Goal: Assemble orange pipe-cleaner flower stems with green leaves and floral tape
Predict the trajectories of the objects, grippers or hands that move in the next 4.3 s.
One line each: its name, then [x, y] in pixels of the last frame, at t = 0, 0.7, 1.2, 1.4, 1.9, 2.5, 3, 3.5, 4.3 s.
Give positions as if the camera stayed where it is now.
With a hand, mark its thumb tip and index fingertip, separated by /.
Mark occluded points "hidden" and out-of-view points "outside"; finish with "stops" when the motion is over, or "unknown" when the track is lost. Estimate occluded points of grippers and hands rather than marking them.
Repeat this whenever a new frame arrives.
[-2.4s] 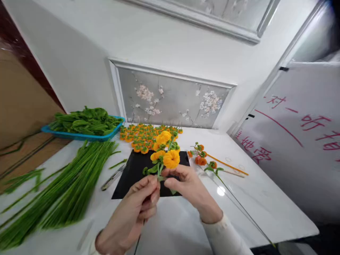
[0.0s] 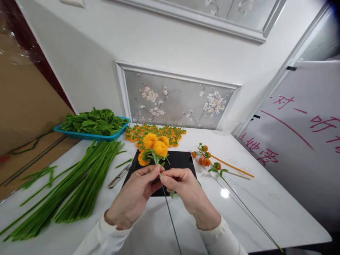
orange pipe-cleaner flower stem: [156, 156] [158, 152] [161, 155] [158, 156] [153, 159] [168, 155] [168, 158] [157, 151] [159, 153]
left hand: [161, 168]/[161, 174] [163, 168]/[160, 175] [161, 171]/[160, 180] [161, 174]/[160, 178] [156, 175]/[156, 181] [169, 170]/[168, 173] [168, 172]/[167, 179] [159, 166]/[156, 168] [163, 164]/[161, 165]
right hand: [160, 178]/[157, 180] [157, 173]/[157, 179] [157, 179]/[159, 183] [157, 180]/[158, 185] [155, 186]/[152, 191] [200, 170]/[196, 166] [170, 173]/[164, 171] [194, 167]/[190, 158] [207, 181]/[203, 179]

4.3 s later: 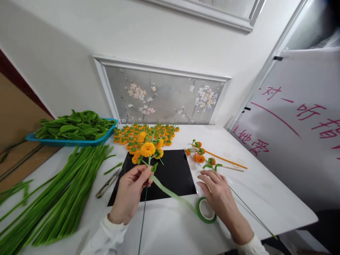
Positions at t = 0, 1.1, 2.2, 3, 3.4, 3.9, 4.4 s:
orange pipe-cleaner flower stem: [149, 156] [157, 156] [153, 155] [146, 154] [144, 151] [150, 149] [151, 151]
left hand: [153, 168]/[151, 169] [158, 171]/[154, 173] [150, 175]/[150, 183] [146, 173]/[144, 182] [146, 170]/[142, 177] [151, 173]/[148, 175] [152, 170]/[150, 177]
right hand: [201, 180]/[197, 178] [156, 166]/[155, 173] [166, 166]/[161, 172] [165, 164]/[161, 171] [163, 166]/[156, 168] [174, 151]/[174, 144] [162, 164]/[165, 158]

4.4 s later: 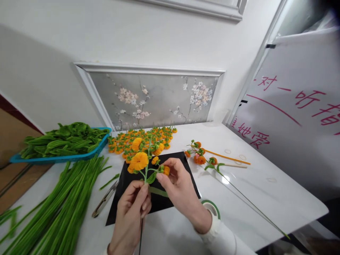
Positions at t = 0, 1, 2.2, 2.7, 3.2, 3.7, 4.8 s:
orange pipe-cleaner flower stem: [146, 163] [158, 168] [151, 167] [152, 164] [140, 161] [131, 162] [133, 169]
green pipe-cleaner leaf: [152, 177] [152, 177] [152, 177] [152, 177] [152, 177] [152, 177] [164, 176]
left hand: [149, 184]/[148, 192] [155, 190]/[153, 197] [154, 187]/[154, 191] [152, 186]/[155, 186] [146, 182]/[143, 187] [137, 183]/[134, 188] [138, 189]/[137, 193]
right hand: [160, 175]/[163, 168] [159, 184]/[149, 182] [157, 187]/[160, 188] [156, 187]/[160, 194] [177, 192]/[171, 190] [168, 171]/[164, 175] [163, 180]/[163, 174]

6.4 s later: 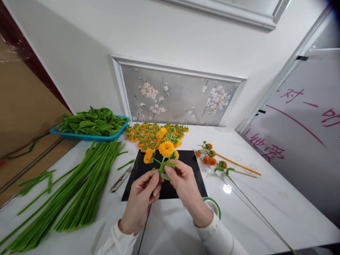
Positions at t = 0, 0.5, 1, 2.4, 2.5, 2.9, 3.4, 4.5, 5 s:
orange pipe-cleaner flower stem: [163, 154] [162, 153] [161, 152] [162, 153] [160, 153] [165, 152] [167, 153] [173, 152] [172, 152]
green pipe-cleaner leaf: [167, 165] [165, 165] [162, 165] [157, 168] [155, 168] [159, 163] [161, 163] [164, 161] [172, 164]
left hand: [161, 174]/[164, 172] [163, 175]/[163, 177] [160, 174]/[162, 180] [157, 176]/[160, 183] [156, 175]/[157, 185] [162, 174]/[162, 183] [163, 176]/[161, 188] [169, 174]/[170, 178] [168, 175]/[169, 177]
right hand: [165, 167]/[163, 169] [165, 170]/[164, 168] [165, 173]/[160, 178] [159, 174]/[156, 179] [158, 174]/[155, 181] [163, 172]/[162, 184] [164, 173]/[167, 184] [172, 171]/[168, 173] [173, 168]/[172, 168]

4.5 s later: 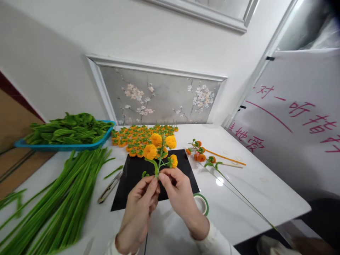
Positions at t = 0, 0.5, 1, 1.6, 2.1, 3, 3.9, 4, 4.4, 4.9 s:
orange pipe-cleaner flower stem: [161, 154] [160, 155] [160, 154] [154, 156] [157, 158] [157, 160] [161, 159] [161, 159] [162, 157] [161, 155]
green pipe-cleaner leaf: [153, 165] [161, 168] [162, 169] [168, 178] [168, 182] [155, 208] [164, 178] [163, 179] [163, 176] [158, 172]
left hand: [159, 178]/[159, 182] [157, 179]/[159, 181] [156, 180]/[159, 182] [154, 178]/[153, 188] [150, 176]/[156, 188] [152, 179]/[158, 181] [158, 182]/[159, 192] [158, 183]/[160, 191] [161, 183]/[163, 185] [160, 182]/[160, 184]
right hand: [161, 174]/[157, 177] [162, 171]/[161, 172] [165, 172]/[164, 175] [169, 179]/[166, 181] [165, 184]/[163, 186] [161, 201]/[153, 203] [164, 180]/[162, 182] [164, 180]/[162, 182] [166, 179]/[163, 181] [164, 180]/[164, 175]

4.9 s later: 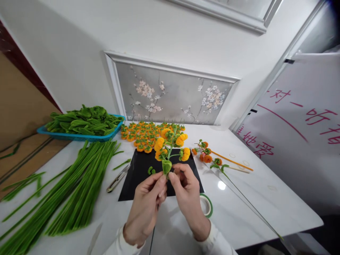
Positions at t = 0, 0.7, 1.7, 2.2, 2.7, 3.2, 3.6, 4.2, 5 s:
orange pipe-cleaner flower stem: [170, 150] [176, 152] [174, 150] [175, 147] [172, 147] [165, 148] [161, 148] [167, 146] [165, 147]
green pipe-cleaner leaf: [167, 166] [163, 166] [159, 160] [157, 162] [154, 162] [160, 165] [165, 162] [170, 160] [163, 165]
left hand: [169, 176]/[168, 178] [168, 181]/[166, 175] [165, 178]/[167, 172] [166, 175]/[170, 173] [163, 177]/[165, 179] [162, 177]/[164, 181] [162, 176]/[164, 185] [164, 175]/[165, 187] [161, 173]/[164, 185]
right hand: [172, 175]/[172, 170] [169, 180]/[165, 184] [165, 170]/[165, 177] [165, 171]/[164, 173] [166, 173]/[162, 174] [163, 173]/[161, 167] [163, 174]/[161, 178] [163, 173]/[165, 179] [161, 174]/[164, 180]

